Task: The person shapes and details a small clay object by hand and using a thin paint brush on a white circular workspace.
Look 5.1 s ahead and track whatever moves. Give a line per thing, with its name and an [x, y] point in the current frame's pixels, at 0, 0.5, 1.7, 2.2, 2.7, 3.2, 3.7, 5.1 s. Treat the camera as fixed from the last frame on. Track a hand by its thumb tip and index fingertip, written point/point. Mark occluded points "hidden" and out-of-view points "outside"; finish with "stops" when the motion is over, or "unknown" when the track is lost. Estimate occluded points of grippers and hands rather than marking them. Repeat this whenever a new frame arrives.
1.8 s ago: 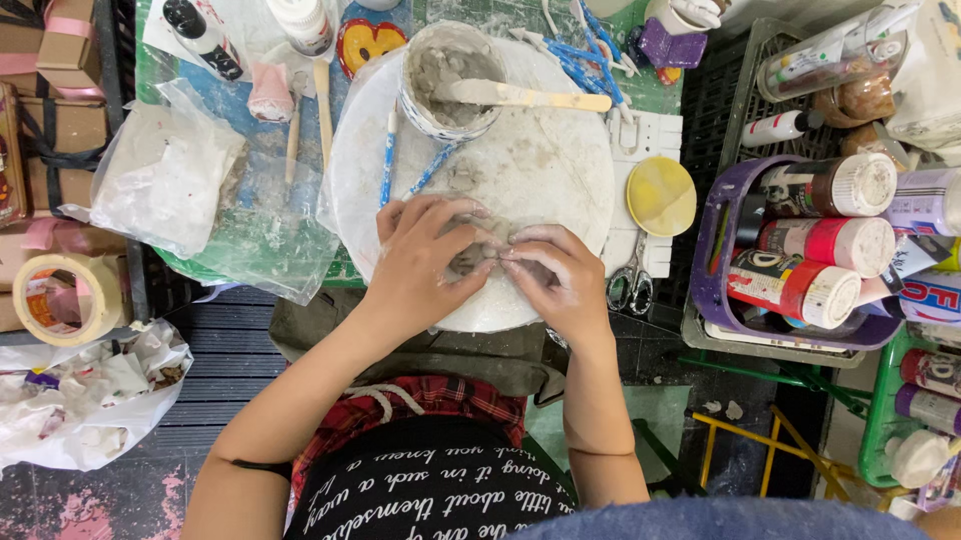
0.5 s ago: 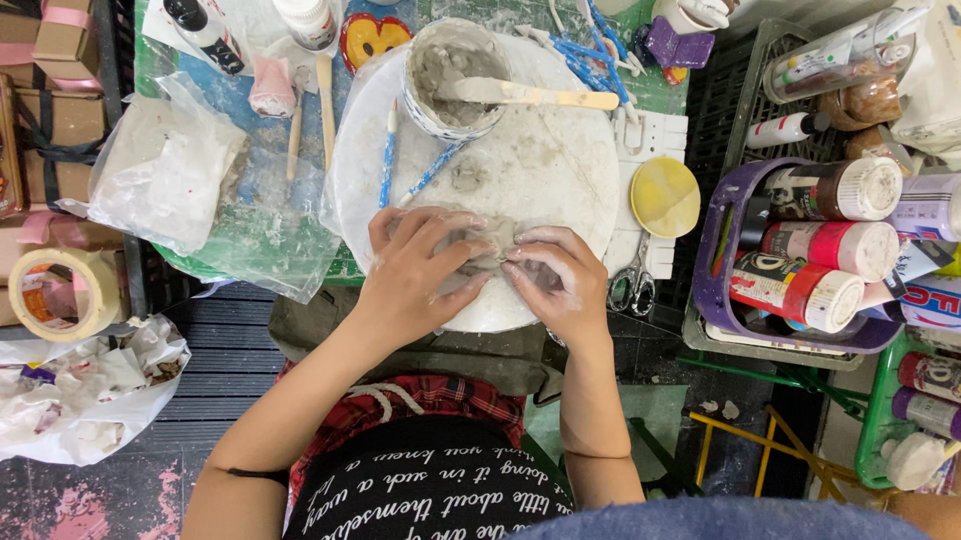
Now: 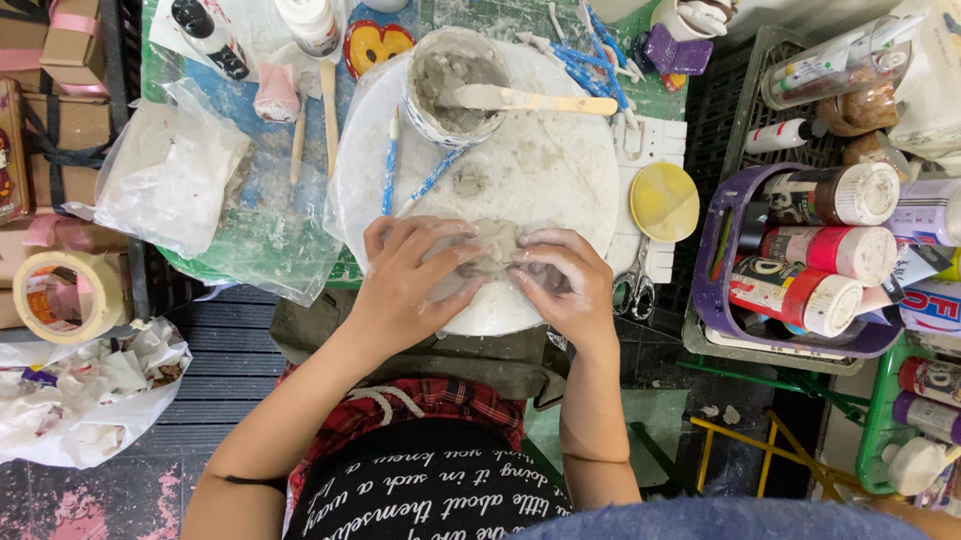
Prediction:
thin blue paint brush: hidden hidden hidden outside [786, 39] [634, 289] [620, 312] [590, 304]
left hand: [475, 285]/[476, 253] [472, 285]/[478, 252] [479, 280]/[481, 246] [484, 290]/[484, 266] [477, 289]/[484, 263] [494, 277]/[501, 259] [488, 278]/[494, 264] [462, 283]/[467, 272]
right hand: [513, 270]/[524, 252] [513, 271]/[525, 250] [660, 273]/[663, 273] outside [820, 34]/[821, 15] [669, 303]/[678, 297] [644, 317]/[663, 315] [614, 311]/[631, 310]

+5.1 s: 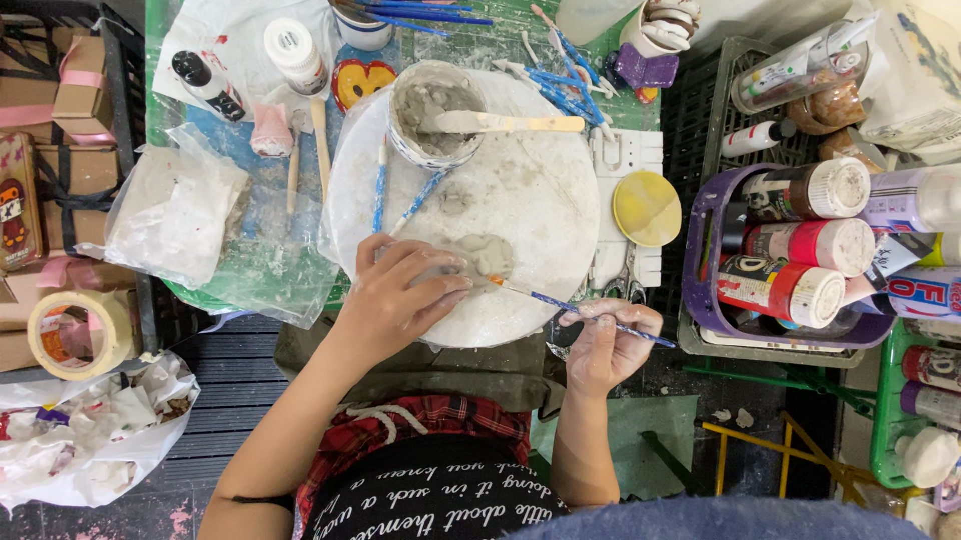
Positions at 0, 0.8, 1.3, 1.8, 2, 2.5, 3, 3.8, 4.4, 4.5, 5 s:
thin blue paint brush: [581, 310] [593, 313] [591, 309] [589, 295] [570, 260] [553, 215] stops
left hand: [458, 298]/[462, 287] [484, 294]/[485, 286] [480, 291]/[482, 277] [475, 293]/[479, 277] [474, 297]/[478, 276] [479, 295]/[483, 274] [476, 298]/[485, 280] stops
right hand: [607, 316]/[623, 314] [621, 315]/[636, 314] [619, 315]/[634, 310] [605, 315]/[615, 312] [555, 295]/[561, 287] [511, 301]/[529, 269] [502, 284]/[507, 273] stops

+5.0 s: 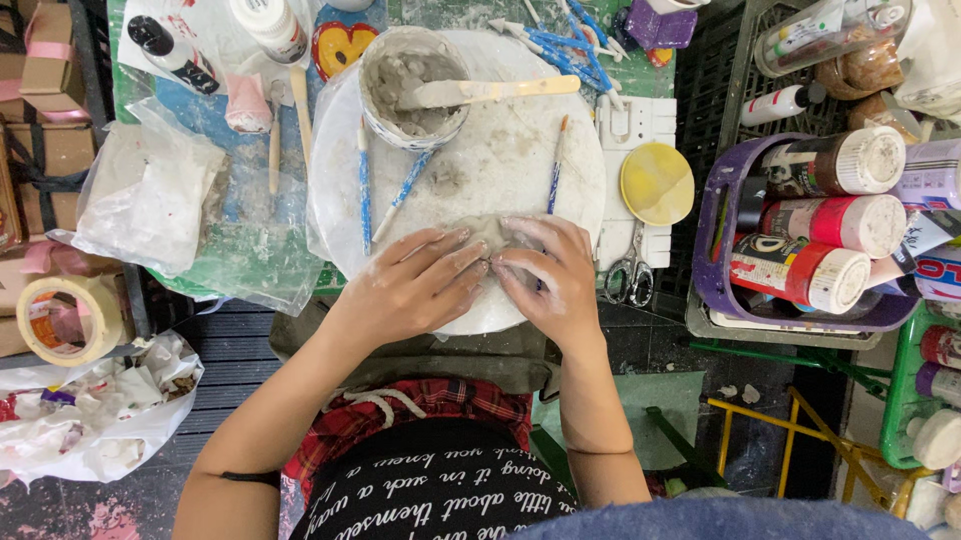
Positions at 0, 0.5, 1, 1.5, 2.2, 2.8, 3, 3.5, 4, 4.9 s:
thin blue paint brush: [551, 197] [551, 197] [551, 197] [551, 197] [551, 197] [551, 197] [551, 197] [664, 285] [592, 305] [619, 302]
left hand: [469, 286]/[473, 268] [471, 290]/[474, 268] [471, 290]/[476, 265] [474, 273]/[479, 242] [480, 271]/[479, 244] [482, 267]/[479, 239] [476, 268]/[484, 240] [464, 265]/[471, 231] stops
right hand: [499, 268]/[503, 255] [500, 268]/[504, 254] [501, 264]/[505, 250] [501, 271]/[506, 255] [509, 265]/[512, 252] [537, 241]/[526, 230] [565, 234]/[542, 215] [683, 285]/[694, 276] [594, 298]/[620, 288] [621, 298]/[652, 288]

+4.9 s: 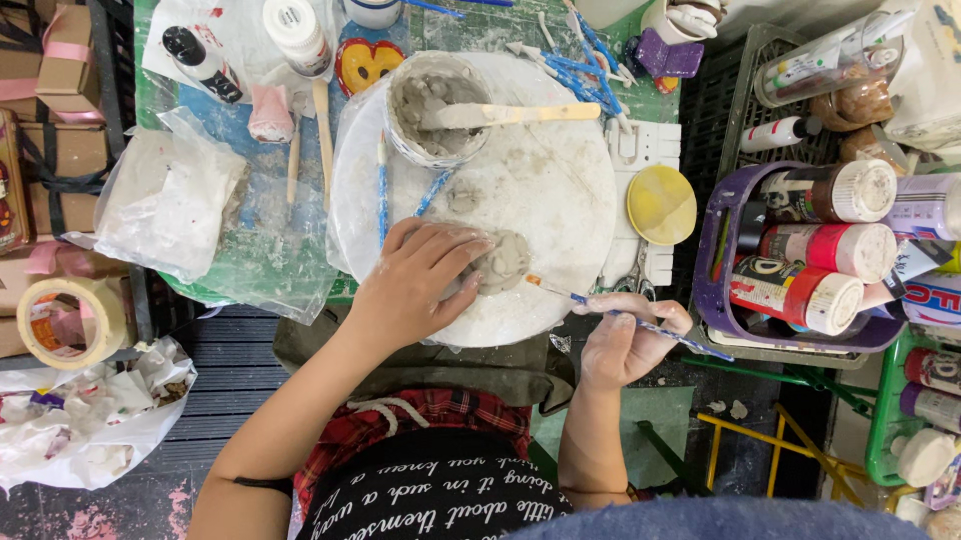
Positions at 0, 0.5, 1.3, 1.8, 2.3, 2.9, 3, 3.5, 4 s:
thin blue paint brush: [629, 316] [573, 257] [550, 268] stops
blue and white sculpting tool: [431, 195] [431, 195] [434, 189] [436, 198] [636, 319] [588, 298] [587, 299] [585, 323] [581, 331]
small grey clay piece: [500, 261] [499, 257] [483, 261] [483, 261] [483, 261] [476, 265] [477, 264] [482, 263] [486, 264]
left hand: [475, 281]/[483, 242] [474, 276]/[480, 240] [401, 223]/[389, 206] [390, 239]/[378, 236] [478, 322]/[482, 283] [476, 290]/[472, 257] [475, 288]/[473, 256] [477, 291]/[477, 254] [480, 293]/[482, 258]
right hand: [629, 312]/[659, 304] [572, 275]/[554, 252] [569, 271]/[558, 257] [561, 273]/[557, 263] [616, 287]/[596, 265] [556, 292]/[561, 286] [555, 295]/[560, 289] [546, 303]/[552, 295] [542, 308]/[548, 300]

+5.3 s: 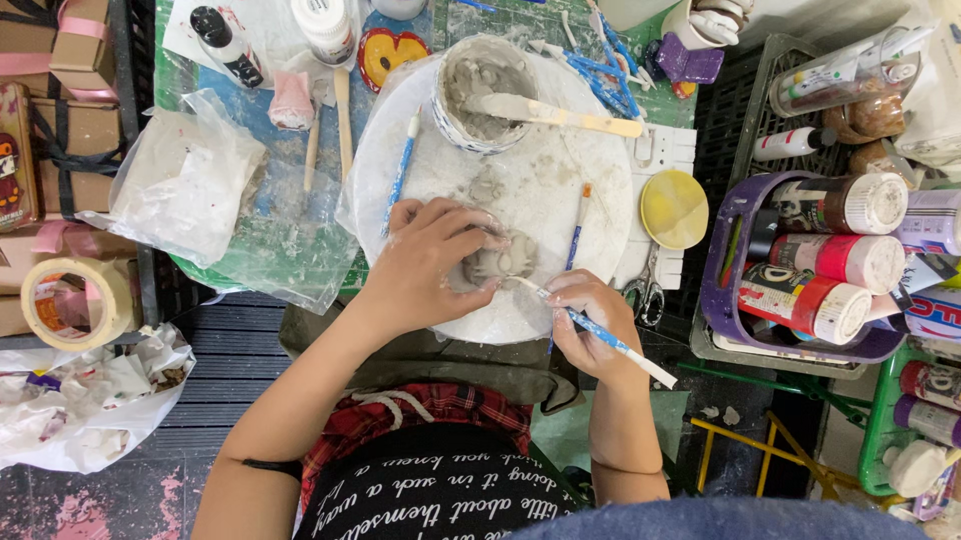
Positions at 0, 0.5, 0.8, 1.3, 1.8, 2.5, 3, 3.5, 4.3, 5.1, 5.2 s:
blue and white sculpting tool: [593, 328] [604, 331] [593, 336] [593, 336] [617, 331] [556, 307] [543, 298] [553, 308] [554, 311] [542, 296] [540, 296]
right hand: [554, 307]/[558, 299] [572, 311]/[573, 303] [559, 311]/[562, 307] [560, 312]/[562, 306] [582, 302]/[579, 296] [516, 287]/[534, 282] [510, 283]/[521, 277] [515, 297]/[529, 291] [513, 297]/[528, 294] [509, 284]/[519, 274] [508, 284]/[517, 276]

